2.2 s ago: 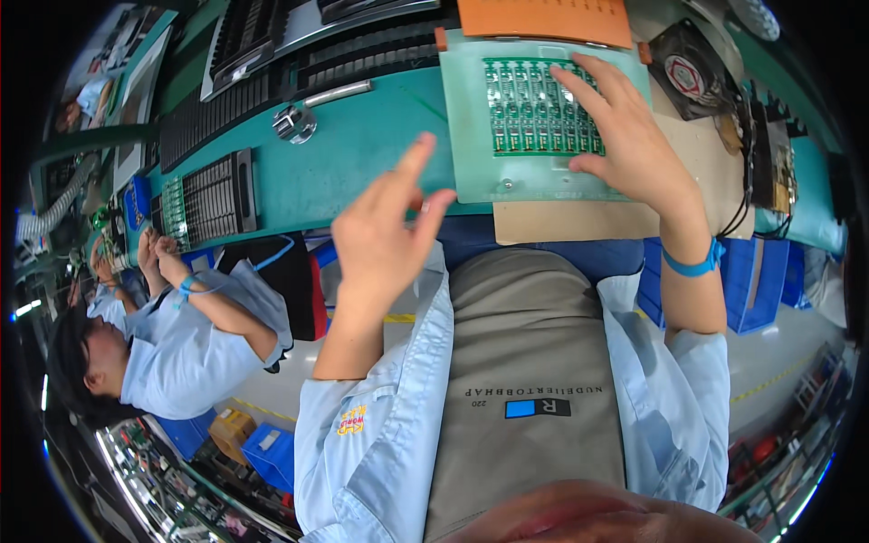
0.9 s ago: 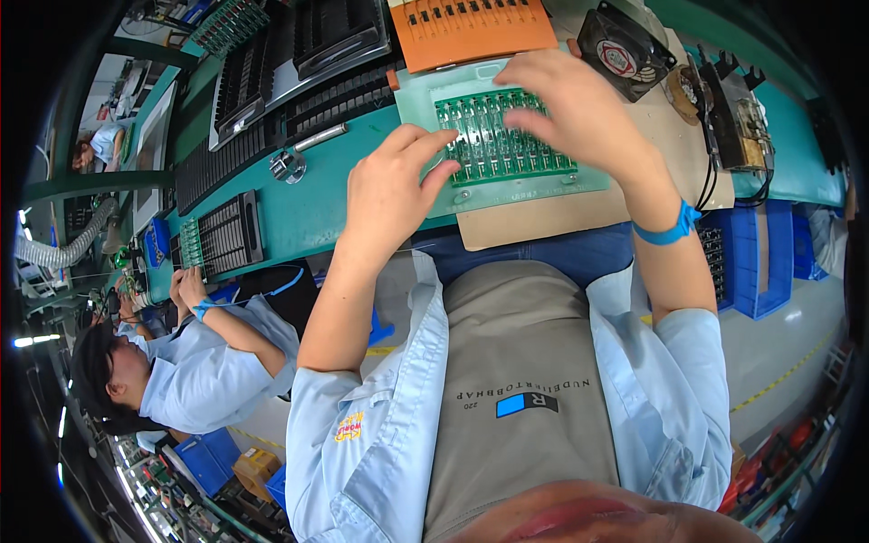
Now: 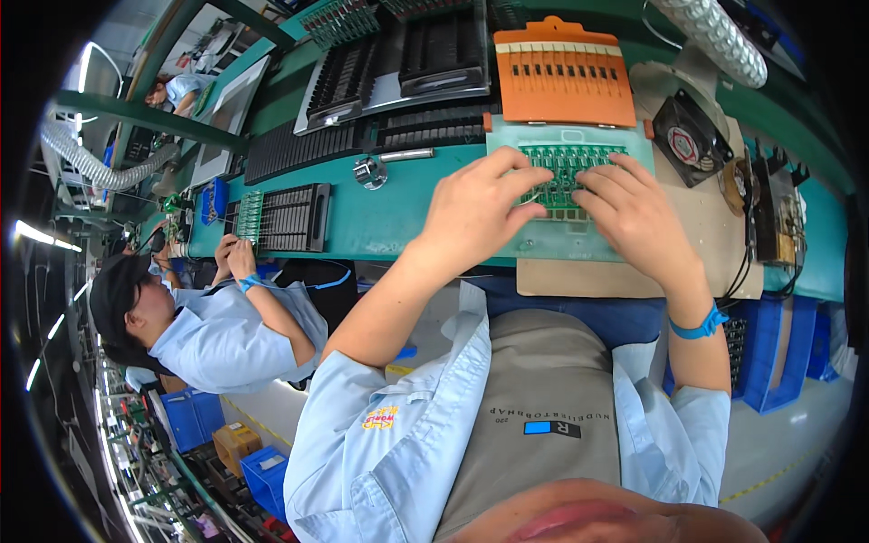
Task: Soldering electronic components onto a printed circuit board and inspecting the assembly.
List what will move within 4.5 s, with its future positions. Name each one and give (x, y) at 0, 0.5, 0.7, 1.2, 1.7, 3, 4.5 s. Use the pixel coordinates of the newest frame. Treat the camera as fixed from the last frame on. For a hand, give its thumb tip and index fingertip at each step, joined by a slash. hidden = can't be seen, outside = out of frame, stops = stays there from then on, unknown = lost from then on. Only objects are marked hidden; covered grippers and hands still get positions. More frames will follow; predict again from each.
green circuit board panel: (570, 181) (568, 141) (434, 58) (338, 23) (341, 24) (326, 16) hidden
green circuit board panel: hidden hidden hidden outside outside outside (556, 265)
thin silver solder wire: hidden hidden (378, 187) (382, 115) (383, 110) (395, 135) (440, 232)
left hand: (541, 209)/(547, 176) (520, 132)/(530, 121) (373, 52)/(381, 35) (301, 24)/(301, 18) (311, 19)/(312, 14) outside (509, 311)/(539, 317)
right hand: (600, 211)/(585, 192) (606, 173)/(608, 143) (639, 209)/(642, 179) (662, 244)/(663, 218) (656, 240)/(655, 215) (659, 250)/(661, 226) (637, 306)/(632, 318)

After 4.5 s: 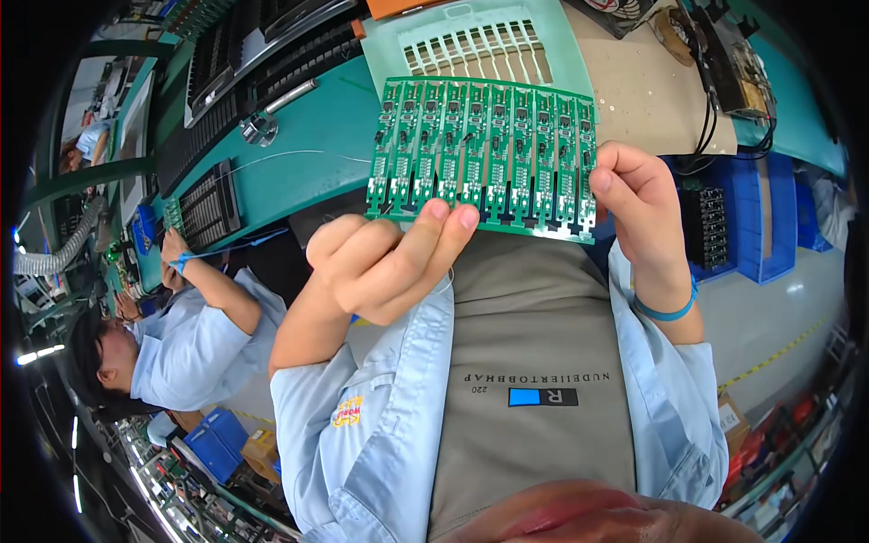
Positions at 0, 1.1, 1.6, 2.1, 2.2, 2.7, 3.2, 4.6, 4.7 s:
green circuit board panel: (483, 155) (506, 175) (526, 88) (511, 77) (506, 74) (498, 68) (504, 72) (495, 75) (489, 72)
thin silver solder wire: (312, 153) (291, 135) (304, 141) (361, 163) (356, 158) (304, 134) (314, 143) (346, 148) (348, 148)
left hand: (430, 216)/(462, 212) (427, 121)/(415, 124) (390, 83)/(408, 73) (401, 45)/(413, 38) (399, 38)/(411, 30) (384, 66)/(394, 57) (414, 94)/(412, 73) (337, 23)/(332, 10) outside
right hand: (591, 171)/(589, 187) (556, 89)/(547, 120) (595, 101)/(577, 116) (601, 93)/(582, 107) (595, 89)/(578, 107) (575, 79)/(561, 96) (569, 90)/(565, 101) (554, 95)/(566, 82) (551, 92)/(563, 78)

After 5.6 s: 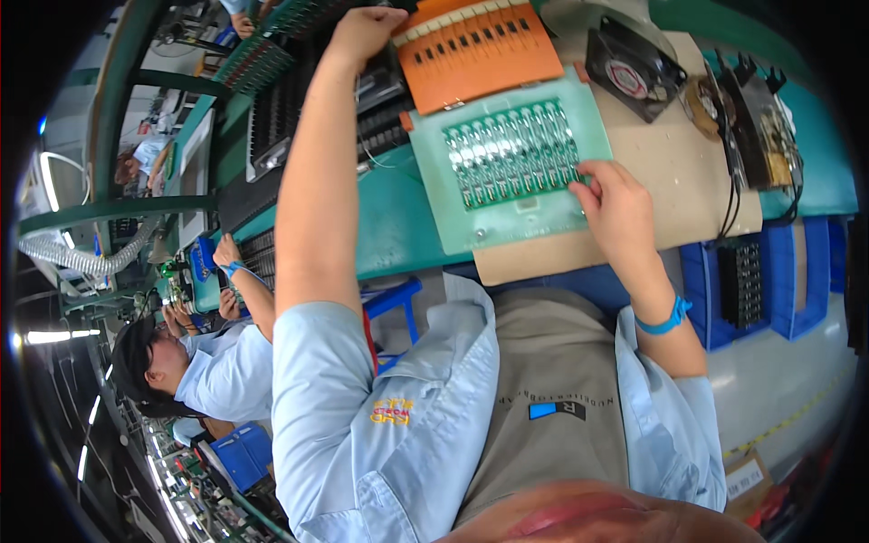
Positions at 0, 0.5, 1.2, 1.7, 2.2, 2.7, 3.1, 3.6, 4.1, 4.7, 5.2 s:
green soldering fixture with orange hinged lid: (511, 157) (514, 164) (521, 154) (521, 157) (527, 170) (526, 160) (525, 154) (509, 171) stops
thin silver solder wire: (377, 160) (385, 180) (401, 217) (386, 216) (387, 201) (392, 200) (406, 201) hidden hidden hidden hidden
left hand: (392, 18)/(393, 16) (362, 30)/(360, 22) (481, 226)/(489, 211) (494, 220)/(494, 202) (508, 209)/(502, 176) (513, 237)/(516, 189) (516, 236)/(533, 218) (451, 67)/(461, 51) (444, 63)/(449, 49) (456, 65)/(459, 49) (463, 70)/(464, 57)
right hand: (576, 187)/(581, 171) (580, 187)/(584, 172) (611, 186)/(604, 174) (583, 218)/(586, 205) (577, 211)/(586, 210) (582, 210)/(593, 198) (599, 206)/(610, 169) (585, 143)/(580, 128) (579, 142)/(575, 134) (551, 144)/(544, 137) (529, 145)/(525, 140)

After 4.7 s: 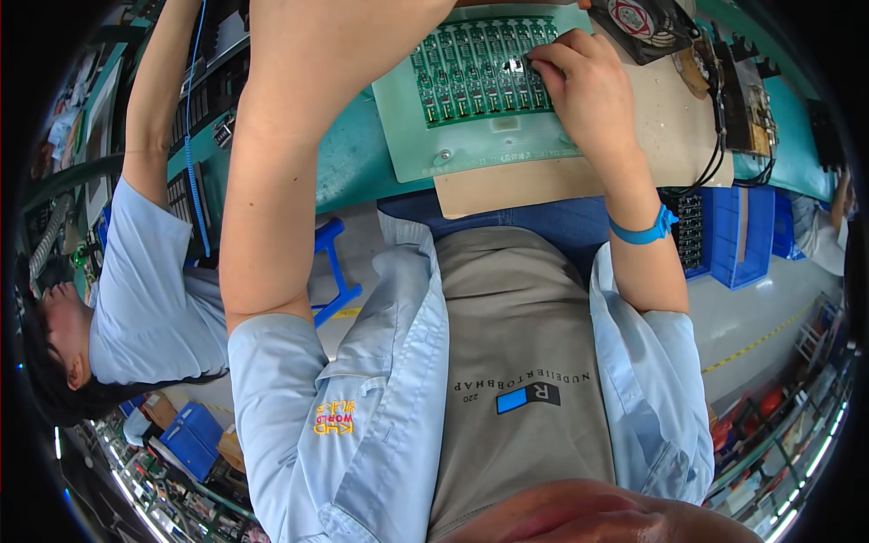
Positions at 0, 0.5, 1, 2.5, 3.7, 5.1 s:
green soldering fixture with orange hinged lid: (489, 84) (475, 84) (464, 85) (458, 89) (468, 88) (488, 87)
left hand: outside outside outside outside outside (483, 151)/(496, 131)
right hand: (537, 63)/(532, 54) (511, 60)/(507, 53) (511, 64)/(507, 57) (507, 64)/(502, 54) (464, 91)/(442, 72) (578, 150)/(585, 124)

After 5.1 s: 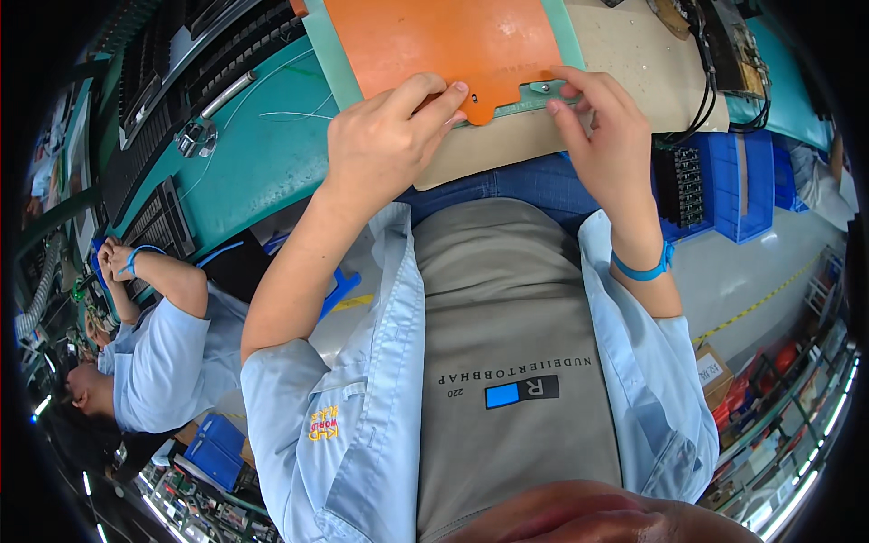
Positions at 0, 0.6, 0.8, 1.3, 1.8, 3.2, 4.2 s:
green circuit board panel: hidden hidden hidden hidden hidden (496, 72) (456, 42)
green soldering fixture with orange hinged lid: (445, 46) (451, 50) (457, 56) (457, 35) (458, 26) (493, 68) (449, 49)
thin silver solder wire: (299, 114) (286, 110) (247, 122) (252, 128) (239, 134) (265, 127) (241, 140)
left hand: (450, 114)/(461, 91) (437, 114)/(448, 89) (389, 98)/(386, 70) (387, 105)/(385, 74) (379, 88)/(326, 47) (403, 138)/(366, 92) (396, 145)/(340, 75)
right hand: (554, 100)/(558, 72) (543, 83)/(553, 79) (497, 106)/(501, 88) (407, 122)/(403, 115) (505, 66)/(513, 35) (631, 1)/outside (493, 37)/outside

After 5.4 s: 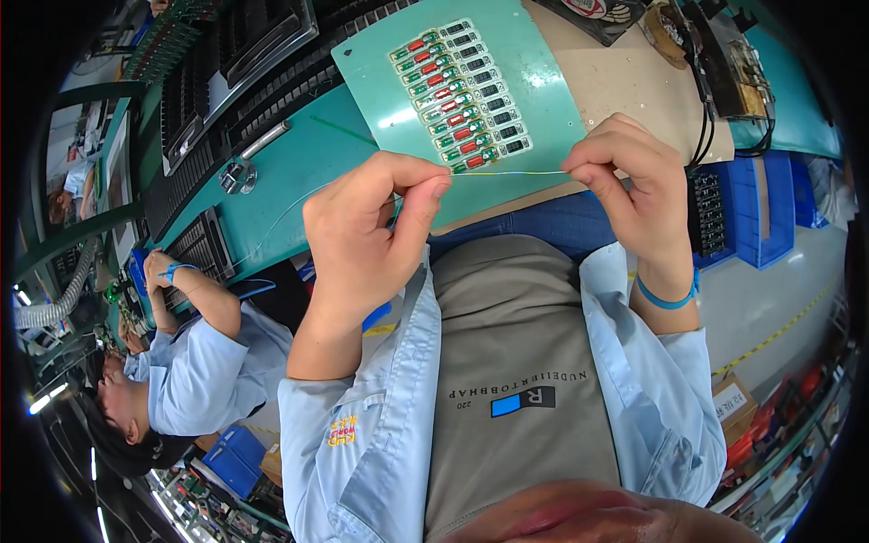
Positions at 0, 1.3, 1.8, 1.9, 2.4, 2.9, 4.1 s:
thin silver solder wire: (496, 174) (302, 77) (299, 81) (299, 81) (323, 67) (335, 75) (340, 75)
black-handled soldering iron: (711, 65) (748, 146) (736, 131) (726, 124) (553, 64) (478, 60) (481, 63)
left hand: (436, 178)/(433, 175) (255, 81)/(254, 72) (251, 84)/(248, 74) (249, 83)/(246, 73) (270, 62)/(266, 50) (280, 59)/(275, 49) (272, 57)/(268, 43)
right hand: (579, 161)/(582, 158) (776, 216)/(780, 174) (762, 205)/(760, 156) (758, 199)/(752, 147) (576, 149)/(616, 105) (508, 151)/(524, 84) (514, 144)/(531, 89)

